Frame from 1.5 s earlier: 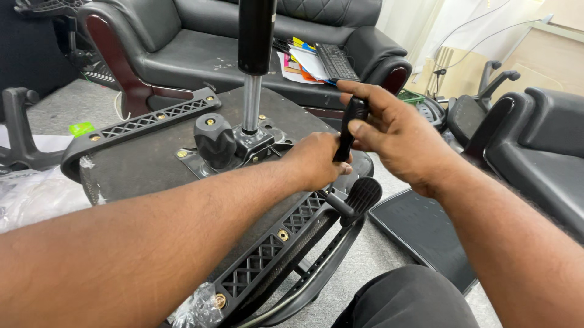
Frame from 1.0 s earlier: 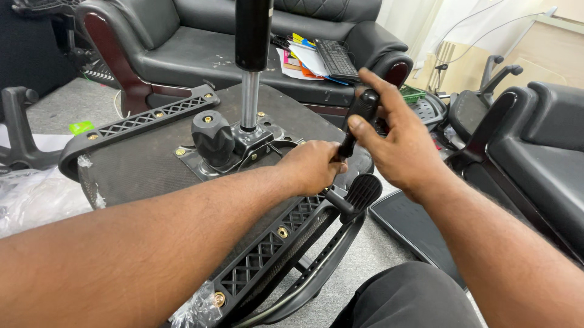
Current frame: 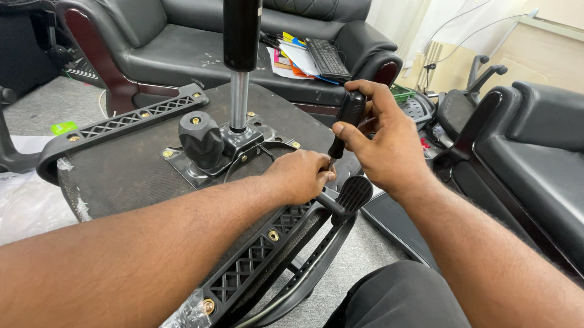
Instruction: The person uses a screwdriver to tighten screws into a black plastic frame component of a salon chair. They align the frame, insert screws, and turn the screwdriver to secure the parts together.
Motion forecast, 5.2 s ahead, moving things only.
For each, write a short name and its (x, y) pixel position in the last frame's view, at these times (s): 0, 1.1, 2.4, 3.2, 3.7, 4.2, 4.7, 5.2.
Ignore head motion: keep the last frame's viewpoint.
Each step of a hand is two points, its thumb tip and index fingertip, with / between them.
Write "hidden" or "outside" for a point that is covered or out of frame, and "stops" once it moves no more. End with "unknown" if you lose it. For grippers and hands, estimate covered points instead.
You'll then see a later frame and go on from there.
black-handled screwdriver: (342, 135) (341, 141) (340, 156) (331, 167) (329, 167) (327, 169) (315, 159) (304, 177)
left hand: (332, 176)/(329, 176) (329, 179)/(329, 180) (279, 227)/(285, 213) (277, 236)/(282, 232) (273, 236)/(282, 233) (273, 236)/(279, 232) (278, 240)/(279, 226) (276, 241)/(277, 230)
right hand: (340, 129)/(351, 87) (332, 136)/(347, 97) (338, 150)/(358, 109) (329, 153)/(346, 114) (328, 153)/(343, 113) (327, 156)/(341, 116) (330, 143)/(346, 80) (309, 167)/(317, 108)

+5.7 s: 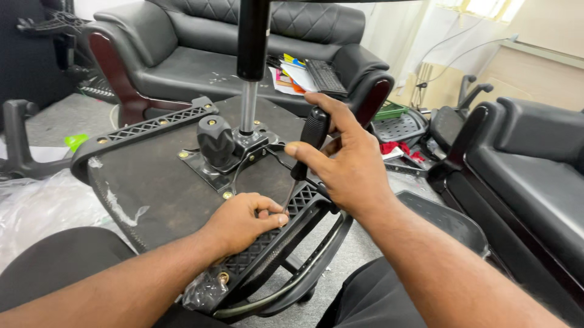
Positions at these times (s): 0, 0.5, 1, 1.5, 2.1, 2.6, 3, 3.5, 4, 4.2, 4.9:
black-handled screwdriver: (304, 159) (298, 157) (292, 154) (297, 155) (306, 157) (294, 158) (303, 157) (302, 161) (306, 163) (300, 161) (305, 163)
left hand: (284, 222)/(282, 215) (286, 216)/(285, 214) (286, 211)/(284, 213) (285, 213)/(288, 211) (292, 218)/(295, 211) (289, 208)/(293, 208) (290, 202)/(294, 203) (292, 206)/(298, 198) (288, 217)/(295, 204) (286, 214)/(292, 209) (285, 222)/(287, 217)
right hand: (299, 151)/(315, 100) (293, 145)/(306, 98) (289, 140)/(293, 81) (292, 141)/(298, 88) (297, 141)/(315, 102) (289, 131)/(292, 90) (303, 134)/(309, 94) (290, 148)/(290, 105) (296, 149)/(301, 104) (288, 141)/(290, 84) (286, 134)/(317, 93)

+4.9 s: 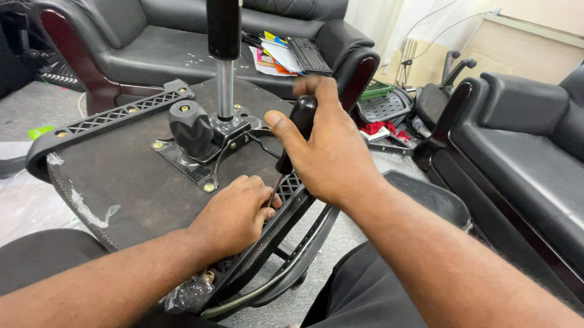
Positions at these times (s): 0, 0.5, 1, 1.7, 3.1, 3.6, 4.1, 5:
black-handled screwdriver: (291, 151) (284, 155) (280, 159) (281, 153) (284, 149) (281, 151) (279, 154) (288, 151)
right hand: (269, 119)/(301, 71) (272, 129)/(273, 88) (273, 145)/(256, 82) (261, 124)/(260, 61) (281, 140)/(291, 103) (265, 133)/(264, 70) (265, 143)/(271, 102) (265, 138)/(279, 106)

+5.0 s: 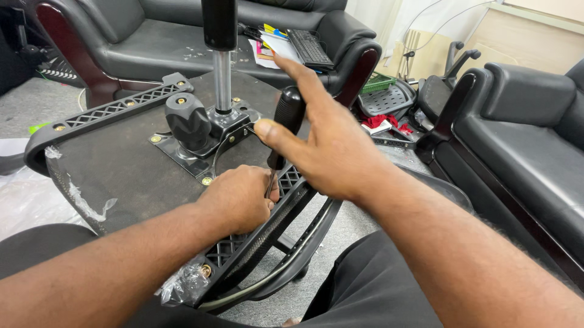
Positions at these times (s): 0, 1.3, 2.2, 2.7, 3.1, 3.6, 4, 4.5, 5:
black-handled screwdriver: (281, 144) (276, 148) (283, 142) (274, 150) (275, 148) (283, 145) (279, 146) (267, 146) (273, 142)
left hand: (266, 205)/(267, 202) (265, 205)/(266, 201) (271, 202)/(268, 199) (266, 201)/(267, 199) (265, 201)/(269, 198) (273, 201)/(267, 197) (271, 199)/(273, 194) (270, 194)/(273, 190) (274, 195)/(270, 186)
right hand: (257, 131)/(272, 98) (267, 140)/(279, 102) (263, 127)/(285, 73) (251, 127)/(255, 57) (245, 123)/(245, 75) (272, 136)/(287, 107) (260, 130)/(270, 94) (240, 129)/(234, 59) (261, 135)/(274, 101)

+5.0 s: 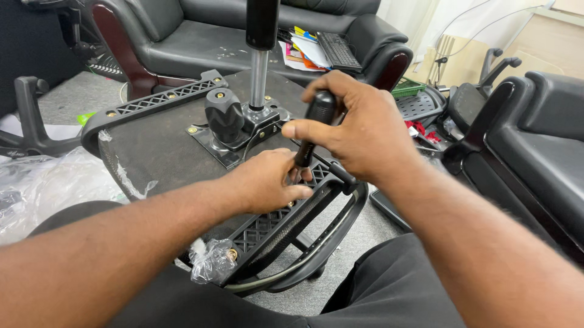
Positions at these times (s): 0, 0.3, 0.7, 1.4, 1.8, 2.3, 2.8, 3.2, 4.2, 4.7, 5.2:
black-handled screwdriver: (310, 139) (305, 140) (306, 141) (309, 141) (310, 142) (307, 144) (313, 144) (313, 142) (323, 135) (292, 154) (285, 192)
upside-down black salon chair: (236, 150) (236, 150) (236, 150) (236, 150) (236, 150) (236, 150) (236, 150) (236, 150) (231, 148) (219, 154) (222, 174)
left hand: (305, 191)/(301, 182) (302, 185)/(304, 179) (307, 184)/(305, 169) (318, 174)/(311, 174) (316, 176)/(314, 171) (295, 238)/(275, 197) (296, 235)/(277, 197) (294, 229)/(278, 197) (275, 251)/(283, 217) (253, 301)/(274, 215) (253, 308)/(229, 261)
right hand: (300, 132)/(314, 100) (287, 128)/(283, 76) (293, 136)/(304, 101) (304, 133)/(288, 96) (306, 138)/(298, 92) (298, 135)/(305, 96) (311, 138)/(311, 87) (301, 133)/(311, 85) (318, 127)/(330, 62) (286, 146)/(293, 74) (280, 180)/(288, 105)

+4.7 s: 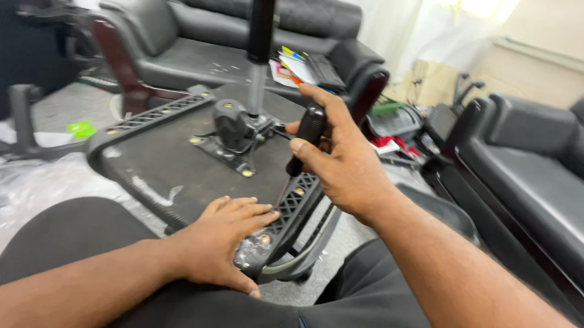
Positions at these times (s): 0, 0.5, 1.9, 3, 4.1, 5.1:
black-handled screwdriver: (300, 156) (295, 185) (287, 189) (337, 144) stops
upside-down black salon chair: (234, 157) (238, 174) (235, 168) (260, 163) (271, 156) (271, 156)
left hand: (258, 291)/(277, 214) (260, 295)/(238, 253) (263, 298)/(264, 239) (222, 278)/(230, 221) (296, 193)/(297, 170) (296, 188)/(297, 172)
right hand: (295, 149)/(303, 92) (293, 175)/(300, 115) (289, 164)/(285, 126) (356, 118)/(376, 86) (338, 131)/(336, 100) (340, 130)/(337, 97)

